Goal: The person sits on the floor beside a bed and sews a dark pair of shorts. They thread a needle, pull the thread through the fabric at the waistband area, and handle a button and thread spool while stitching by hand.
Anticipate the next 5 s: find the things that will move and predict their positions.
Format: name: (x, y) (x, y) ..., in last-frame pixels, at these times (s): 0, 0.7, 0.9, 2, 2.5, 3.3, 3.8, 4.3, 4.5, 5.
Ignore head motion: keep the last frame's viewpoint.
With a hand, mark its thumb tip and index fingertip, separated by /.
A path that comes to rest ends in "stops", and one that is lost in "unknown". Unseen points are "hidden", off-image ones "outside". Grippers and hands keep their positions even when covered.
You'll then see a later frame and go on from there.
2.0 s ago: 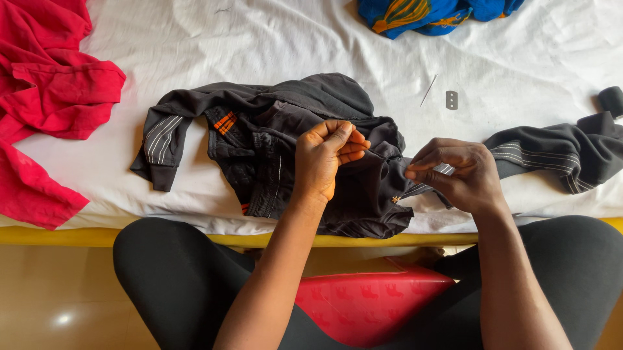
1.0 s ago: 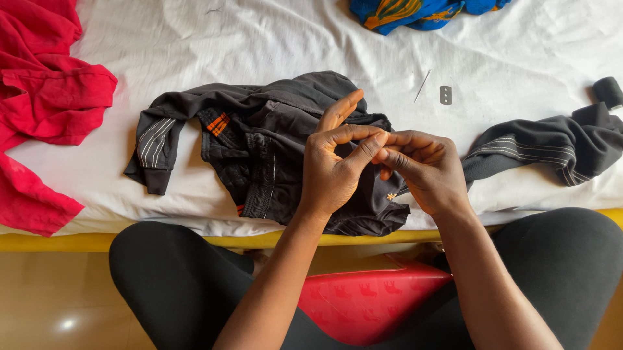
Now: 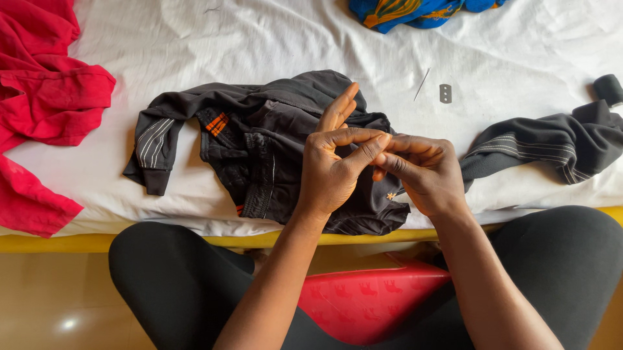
needle with black thread: (386, 147) (381, 144) (383, 143) (378, 141) (374, 140) (374, 140) (374, 139) (377, 150) (382, 159) (398, 154)
left hand: (385, 142)/(385, 135) (377, 149)/(379, 149) (377, 143)/(377, 147) (367, 136)/(373, 140) (363, 131)/(372, 137) (364, 133)/(372, 137) (359, 132)/(366, 136) (337, 126)/(342, 129) (342, 135)/(341, 137) (353, 134)/(354, 130)
right hand: (381, 158)/(375, 146) (391, 149)/(386, 143) (398, 140)/(396, 135) (396, 134)/(397, 115) (383, 158)/(397, 139) (388, 152)/(378, 146) (389, 153)/(385, 140) (420, 172)/(415, 162) (430, 182)/(422, 172) (434, 163)/(426, 167)

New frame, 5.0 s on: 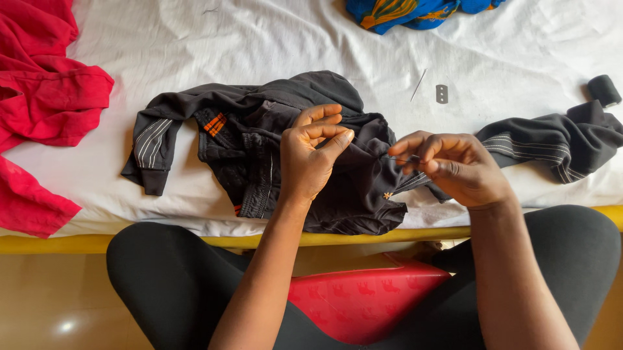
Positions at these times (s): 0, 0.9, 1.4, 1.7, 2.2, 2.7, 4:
needle with black thread: (394, 154) (384, 149) (388, 143) (387, 143) (391, 143) (395, 148) (390, 143)
left hand: (350, 134)/(351, 131) (383, 149)/(379, 143) (378, 143)/(387, 136) (384, 147)/(383, 146) (393, 158)/(389, 135) (394, 159)/(393, 151) (379, 142)/(384, 140)
right hand: (429, 162)/(421, 165) (377, 159)/(373, 149) (402, 146)/(396, 141) (402, 145)/(394, 140) (404, 143)/(396, 138) (405, 142)/(397, 137) (384, 150)/(386, 143)

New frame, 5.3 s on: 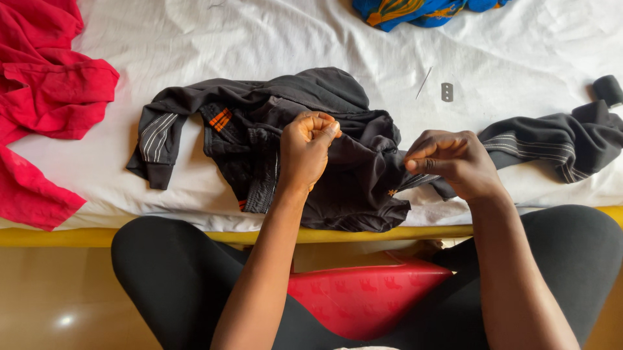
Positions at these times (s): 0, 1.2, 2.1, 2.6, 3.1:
needle with black thread: (374, 149) (389, 129) (395, 135) (383, 139) (390, 132)
left hand: (337, 123)/(338, 130) (370, 124)/(367, 125) (387, 136)/(394, 133) (374, 137)/(376, 139) (380, 126)/(390, 127)
right hand: (412, 172)/(409, 164) (404, 138)/(404, 121) (410, 134)/(404, 132) (392, 144)/(391, 137) (396, 137)/(396, 133)

